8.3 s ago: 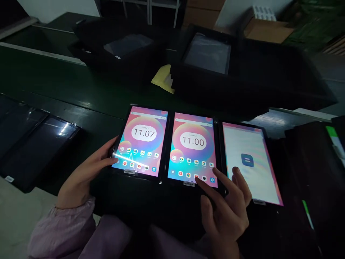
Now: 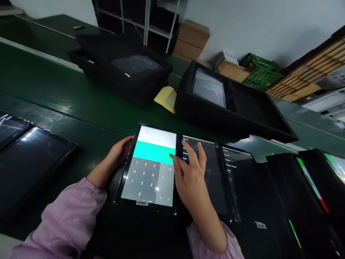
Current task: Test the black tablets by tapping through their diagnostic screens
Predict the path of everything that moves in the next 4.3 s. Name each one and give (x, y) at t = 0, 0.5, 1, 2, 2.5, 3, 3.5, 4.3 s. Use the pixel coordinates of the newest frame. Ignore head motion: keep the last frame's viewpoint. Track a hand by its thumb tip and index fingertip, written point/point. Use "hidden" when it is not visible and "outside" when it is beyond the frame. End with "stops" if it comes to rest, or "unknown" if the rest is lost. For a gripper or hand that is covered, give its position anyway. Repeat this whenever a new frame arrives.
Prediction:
left hand: (132, 139)/(138, 134) (135, 143)/(139, 136) (140, 159)/(138, 138) (134, 152)/(138, 137) (138, 140)/(141, 129) (145, 131)/(145, 125) (146, 137)/(145, 124) (145, 130)/(146, 125)
right hand: (173, 160)/(167, 157) (169, 165)/(162, 159) (172, 165)/(164, 161) (180, 164)/(171, 159) (214, 171)/(199, 163) (208, 158)/(200, 150) (204, 159)/(197, 150) unknown

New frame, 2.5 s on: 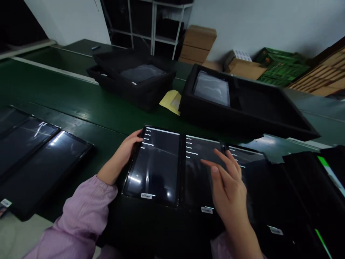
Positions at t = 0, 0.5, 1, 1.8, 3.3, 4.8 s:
left hand: (144, 139)/(147, 129) (150, 131)/(150, 126) (151, 137)/(151, 125) (149, 130)/(151, 126) (145, 137)/(147, 131) unknown
right hand: (213, 166)/(201, 160) (209, 155)/(203, 148) (206, 156)/(201, 148) unknown

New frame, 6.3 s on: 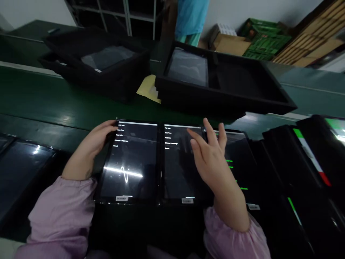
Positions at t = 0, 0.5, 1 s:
right hand: (192, 140)/(186, 131) (195, 143)/(188, 135) (186, 149)/(178, 145)

